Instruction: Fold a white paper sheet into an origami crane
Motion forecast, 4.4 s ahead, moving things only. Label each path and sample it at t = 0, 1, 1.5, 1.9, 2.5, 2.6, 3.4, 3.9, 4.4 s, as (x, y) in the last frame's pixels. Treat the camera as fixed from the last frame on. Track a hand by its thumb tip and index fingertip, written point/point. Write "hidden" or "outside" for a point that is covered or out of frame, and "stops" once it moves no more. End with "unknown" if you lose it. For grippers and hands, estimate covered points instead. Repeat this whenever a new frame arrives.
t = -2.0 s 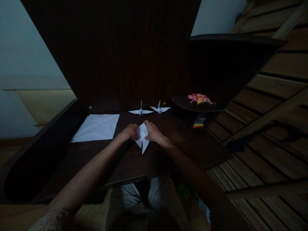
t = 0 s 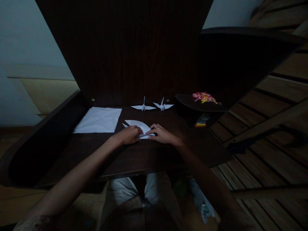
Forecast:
left hand: (139, 140)/(143, 135) (144, 135)/(142, 137) (144, 136)/(142, 137) (145, 136)/(142, 136) (145, 136)/(143, 136) (145, 136)/(143, 136) (145, 134)/(143, 135) (142, 134)/(143, 135) (130, 128)/(133, 122)
right hand: (149, 139)/(145, 135) (151, 139)/(149, 137) (150, 137)/(150, 138) (149, 137)/(152, 138) (151, 137)/(153, 136) (152, 138)/(152, 136) (151, 137)/(153, 136) (146, 134)/(146, 131) (146, 135)/(145, 132)

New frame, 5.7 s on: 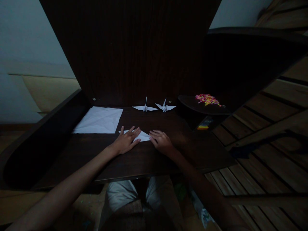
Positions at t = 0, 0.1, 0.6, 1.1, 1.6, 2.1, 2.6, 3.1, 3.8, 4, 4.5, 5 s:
left hand: (139, 140)/(142, 131) (139, 141)/(142, 131) (139, 141)/(142, 131) (139, 139)/(142, 132) (146, 139)/(147, 131) stops
right hand: (150, 139)/(148, 135) (151, 138)/(149, 136) (151, 137)/(149, 135) (153, 139)/(150, 136) (155, 139)/(152, 136) (154, 138)/(152, 137) (154, 135)/(153, 136) (151, 133)/(153, 134) (152, 134)/(154, 138) stops

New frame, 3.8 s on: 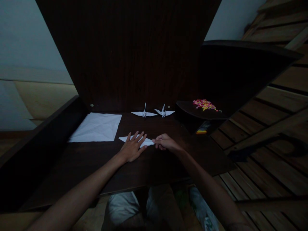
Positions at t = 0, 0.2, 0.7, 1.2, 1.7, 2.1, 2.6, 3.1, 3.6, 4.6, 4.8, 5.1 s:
right hand: (152, 141)/(155, 144) (152, 141)/(154, 144) (155, 142)/(156, 145) (152, 142)/(154, 144) (153, 142)/(154, 145) (151, 139)/(152, 147) (152, 146)/(152, 144) (152, 145)/(151, 147) (151, 146)/(151, 149) (153, 148)/(153, 149) stops

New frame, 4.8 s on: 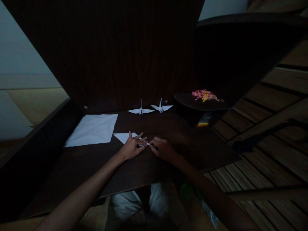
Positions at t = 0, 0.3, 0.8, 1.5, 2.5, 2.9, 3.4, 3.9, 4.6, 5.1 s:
partly folded white origami paper: (132, 138) (132, 138) (132, 138) (131, 138) (131, 138) (127, 142) (135, 147) (139, 151) (142, 139) (143, 140)
left hand: (146, 147)/(150, 145) (146, 147)/(150, 145) (146, 146)/(150, 145) (146, 146)/(150, 144) (145, 146)/(149, 144) (138, 142)/(141, 136) (140, 136)/(142, 133) (141, 137)/(141, 132) (138, 135)/(136, 137) (139, 136)/(138, 131)
right hand: (151, 146)/(150, 147) (151, 147)/(150, 148) (150, 146)/(150, 147) (151, 147)/(150, 147) (149, 144)/(149, 143) (149, 143)/(148, 141) (146, 138)/(149, 132) (147, 129)/(151, 127) (143, 129)/(144, 128) (141, 130)/(145, 132)

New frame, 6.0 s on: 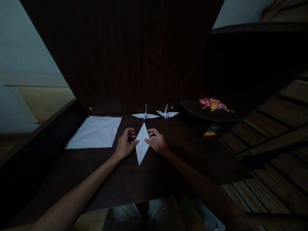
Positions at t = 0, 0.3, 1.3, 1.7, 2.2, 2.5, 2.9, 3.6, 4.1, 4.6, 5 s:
left hand: (139, 140)/(135, 131) (140, 142)/(142, 142) (138, 151)/(139, 139) (129, 147)/(141, 140) (148, 155)/(147, 143) (144, 151)/(137, 140) (137, 145)/(134, 140) (130, 140)/(131, 142) (129, 140)/(130, 142) (132, 139)/(133, 139) (133, 137)/(134, 138)
right hand: (145, 140)/(146, 132) (146, 143)/(143, 141) (149, 143)/(150, 144) (151, 139)/(150, 137) (146, 144)/(143, 137) (146, 144)/(143, 136) (147, 144)/(144, 136) (148, 144)/(144, 135) (147, 144)/(143, 137) (148, 144)/(143, 134) (149, 143)/(144, 134)

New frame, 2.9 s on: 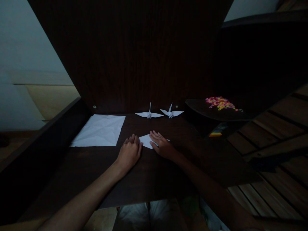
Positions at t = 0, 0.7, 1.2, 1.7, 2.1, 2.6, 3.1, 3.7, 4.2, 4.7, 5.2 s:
left hand: (141, 144)/(138, 139) (134, 139)/(135, 140) (133, 139)/(134, 140) (136, 138)/(137, 137) (138, 136)/(138, 136) (136, 138)/(137, 139) (132, 139)/(134, 140) (145, 140)/(148, 137) (145, 140)/(149, 135) (142, 141)/(148, 141) (143, 146)/(151, 142)
right hand: (151, 143)/(148, 135) (152, 143)/(148, 134) (152, 143)/(147, 136) (152, 143)/(147, 133) (153, 143)/(148, 133) (153, 143)/(147, 134) (153, 141)/(151, 132) (152, 139)/(149, 136) (153, 139)/(151, 138) (154, 143)/(150, 145) (155, 145)/(149, 144)

